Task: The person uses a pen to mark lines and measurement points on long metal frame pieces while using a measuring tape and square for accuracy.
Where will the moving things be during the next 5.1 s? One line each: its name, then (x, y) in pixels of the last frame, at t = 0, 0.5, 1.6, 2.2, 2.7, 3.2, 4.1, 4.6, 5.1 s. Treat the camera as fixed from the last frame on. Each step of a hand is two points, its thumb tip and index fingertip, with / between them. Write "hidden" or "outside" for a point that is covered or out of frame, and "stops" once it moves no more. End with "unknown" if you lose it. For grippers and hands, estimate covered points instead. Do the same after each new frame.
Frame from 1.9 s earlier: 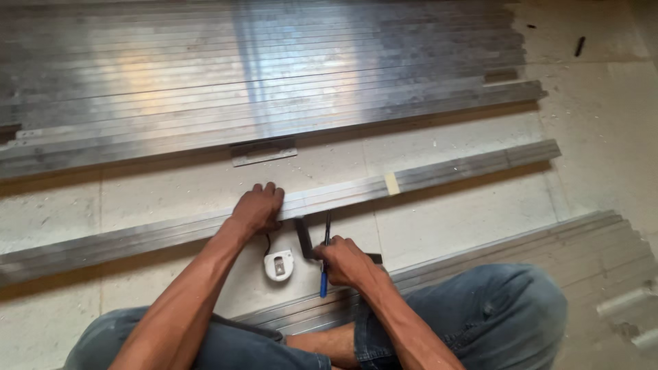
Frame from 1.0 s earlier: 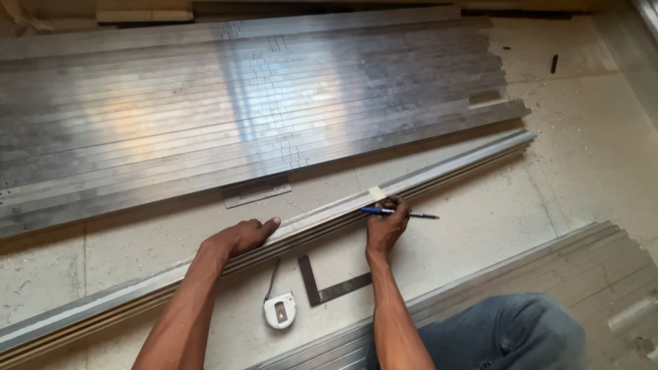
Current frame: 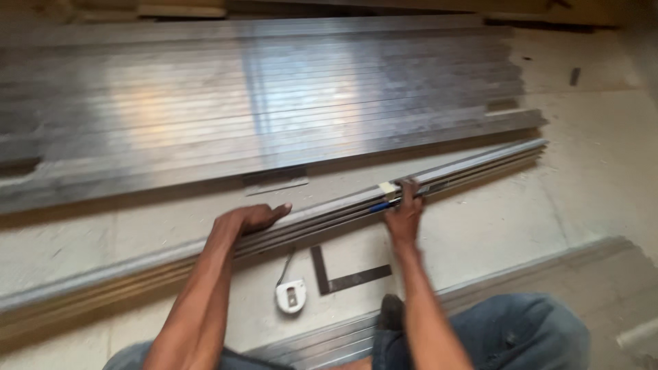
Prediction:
blue and black marker pen: (399, 200) (368, 191) (352, 192) (351, 191) stops
bundle of long aluminium bars: (288, 226) (226, 231) (255, 233) (258, 229) (250, 227) stops
strip of masking tape: (388, 189) (329, 205) hidden (306, 205) (313, 206) (312, 205) (310, 203) (311, 192) (303, 185)
left hand: (286, 207)/(270, 223) (222, 214)/(196, 217) (313, 219)/(321, 222) (295, 207)/(305, 205) (311, 216)/(311, 198) (314, 203)/(327, 203) (312, 215)/(305, 197) (309, 194)/(301, 205) (298, 189)/(297, 195)
right hand: (384, 202)/(400, 182) (373, 209)/(357, 185) (336, 194)/(344, 184) (336, 194)/(343, 184) (334, 194)/(339, 187) (334, 196)/(340, 188) (335, 195)/(340, 187) (334, 194)/(341, 187) (330, 199)/(337, 189)

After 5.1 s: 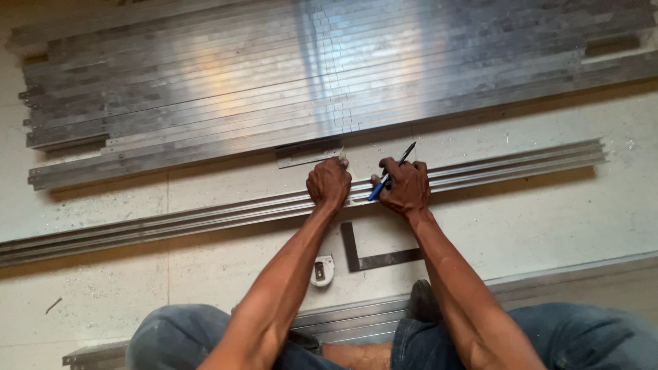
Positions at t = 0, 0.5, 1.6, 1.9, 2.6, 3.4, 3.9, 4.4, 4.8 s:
blue and black marker pen: (392, 172) (390, 185) (386, 170) (386, 166) (380, 167) (382, 171) (384, 169) (363, 165) (405, 180)
bundle of long aluminium bars: (288, 206) (272, 214) (256, 208) (263, 211) (264, 203) (270, 195) (262, 202) (228, 217) (231, 208)
strip of masking tape: (344, 163) (344, 173) (345, 171) (353, 177) (339, 146) (337, 121) (287, 174) (238, 228) (246, 217)
left hand: (341, 167)/(340, 174) (338, 165)/(337, 177) (343, 164)/(340, 167) (350, 178)/(352, 181) (334, 134)/(334, 142) (322, 87)/(322, 90) (293, 127)/(302, 125) (299, 208)/(295, 189) (304, 199)/(306, 182)
right hand: (373, 179)/(382, 169) (393, 201)/(379, 174) (388, 189)/(373, 158) (386, 182)/(371, 152) (381, 179)/(367, 152) (378, 189)/(368, 164) (370, 181)/(366, 159) (355, 171)/(351, 155) (385, 188)/(379, 168)

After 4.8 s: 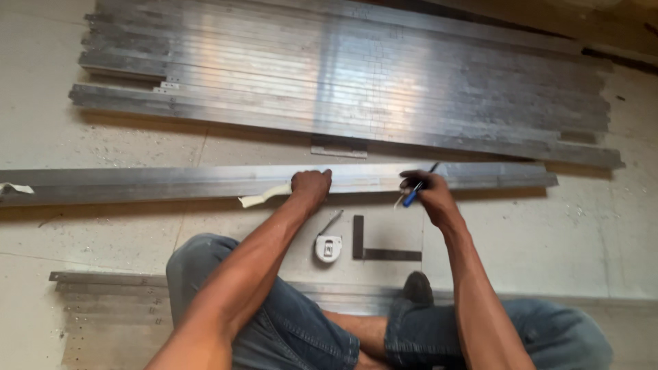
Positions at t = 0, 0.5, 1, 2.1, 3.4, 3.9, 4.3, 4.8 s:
blue and black marker pen: (419, 186) (418, 199) (428, 194) (341, 165) (363, 185) (415, 184) (417, 179) (421, 191)
bundle of long aluminium bars: (257, 182) (267, 181) (267, 181) (261, 186) (281, 191) (297, 181) (271, 183) (325, 186)
strip of masking tape: (264, 195) (359, 222) hidden hidden hidden hidden hidden hidden
strip of masking tape: (16, 189) (16, 189) (16, 189) (16, 189) (16, 189) (16, 189) (69, 169) (69, 251)
left hand: (322, 190)/(325, 178) (353, 138)/(359, 152) (426, 201)/(414, 188) (213, 222)/(195, 186) (229, 211)/(221, 175) (257, 193)/(256, 158) (90, 162)/(83, 169) (20, 246)/(15, 232)
right hand: (402, 189)/(399, 173) (395, 193)/(399, 176) (423, 180)/(420, 170) (332, 172)/(335, 172) (368, 202)/(348, 170) (414, 198)/(401, 171) (413, 201)/(401, 168) (411, 198)/(407, 161)

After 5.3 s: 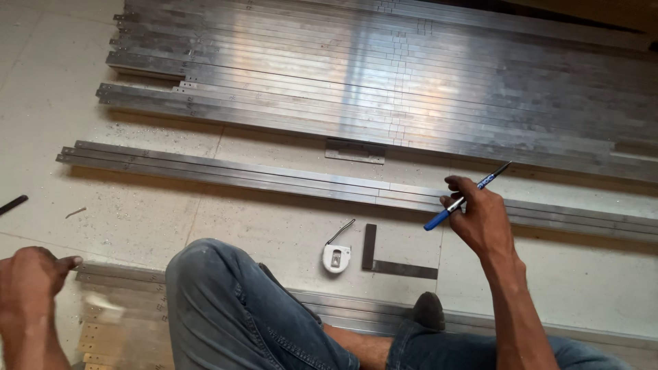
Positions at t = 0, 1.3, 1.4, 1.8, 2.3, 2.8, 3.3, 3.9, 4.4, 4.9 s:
blue and black marker pen: (467, 196) (467, 183) (469, 171) (437, 186) (447, 189) (445, 191) (431, 179) (416, 182) (413, 183) (507, 182)
bundle of long aluminium bars: (350, 189) (350, 189) (350, 189) (350, 189) (350, 189) (357, 194) (365, 187) stops
long aluminium bar: hidden hidden hidden hidden hidden hidden (366, 169) (362, 182) stops
small slotted metal template: (356, 152) (392, 136) (406, 172) (389, 187) (406, 163) (414, 186) (402, 175) (389, 184) (387, 183) (397, 181)
left hand: (74, 273)/(57, 272) (388, 139)/(385, 146) (401, 165)/(401, 161) (397, 163)/(394, 177) (404, 166)/(404, 174) (364, 185)/(355, 184) (372, 176)/(357, 172) (378, 190)/(374, 182) (373, 187)/(372, 184) (379, 185)/(372, 187)
right hand: (442, 198)/(448, 179) (442, 177)/(456, 156) (438, 170)/(465, 139) (409, 195)/(414, 166) (423, 183)/(446, 163) (438, 198)/(428, 173) (419, 190)/(411, 167) (408, 192)/(395, 169) (404, 193)/(391, 170) (490, 163)/(472, 149)

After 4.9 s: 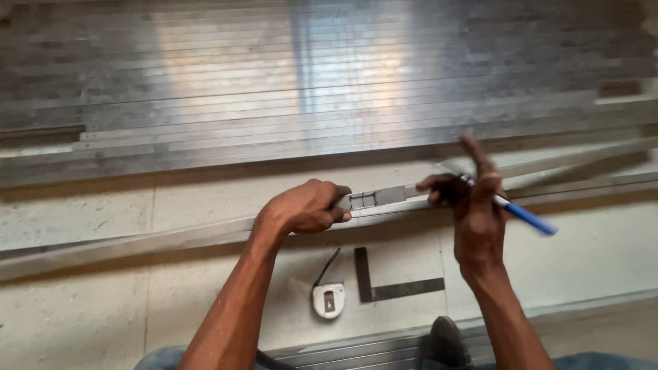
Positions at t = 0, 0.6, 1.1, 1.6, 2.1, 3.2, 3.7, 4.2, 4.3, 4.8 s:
blue and black marker pen: (499, 200) (420, 221) (425, 220) (413, 236) (434, 233) (408, 243) (406, 246) (421, 241) (414, 246) (431, 229)
long aluminium bar: (327, 206) (335, 201) (338, 201) (333, 201) (332, 201) (345, 208) (343, 207) stops
left hand: (345, 211)/(338, 211) (357, 209)/(349, 209) (360, 210)/(348, 212) (357, 209)/(348, 207) (359, 208)/(349, 207) (367, 203)/(357, 212) (363, 200)/(357, 211) stops
right hand: (475, 183)/(449, 158) (385, 208)/(379, 195) (390, 208)/(382, 202) (390, 207)/(390, 196) (399, 206)/(395, 201) (384, 233)/(376, 220) (389, 229)/(384, 215) (401, 223)/(400, 212) (391, 224)/(389, 214) (408, 216)/(408, 204)

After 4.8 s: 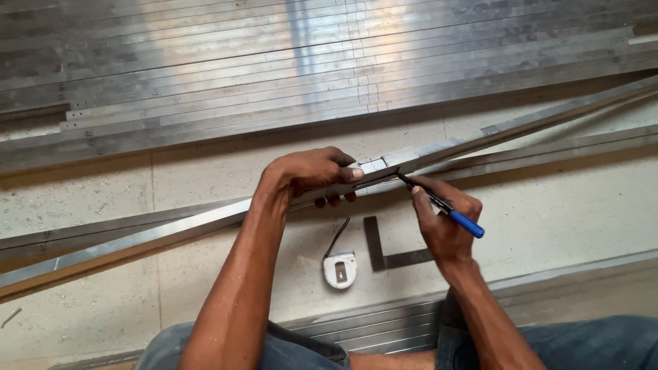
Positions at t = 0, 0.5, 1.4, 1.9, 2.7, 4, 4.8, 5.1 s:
blue and black marker pen: (440, 203) (388, 237) (427, 196) (408, 184) (376, 167) (381, 138) (447, 158) (426, 165)
bundle of long aluminium bars: (334, 193) (334, 193) (334, 193) (311, 200) (324, 221) stops
long aluminium bar: (339, 182) (340, 180) (306, 180) stops
long aluminium bar: hidden hidden hidden hidden (314, 175) (300, 129) (308, 130) (310, 128)
small slotted metal template: (375, 172) (374, 170) (400, 122) (379, 156) (356, 168) (325, 129) (334, 130) (334, 129)
left hand: (364, 176)/(358, 180) (362, 173)/(356, 186) (397, 159)/(381, 154) (326, 195)/(312, 187) (311, 180)/(310, 178) (313, 134)/(315, 111) (324, 133)/(327, 108) (326, 130)/(333, 109)
right hand: (415, 190)/(414, 177) (371, 213)/(367, 199) (405, 182)/(420, 143) (387, 184)/(386, 151) (379, 183)/(364, 160) (370, 142)/(359, 121) (426, 139)/(409, 99) (393, 144)/(388, 128)

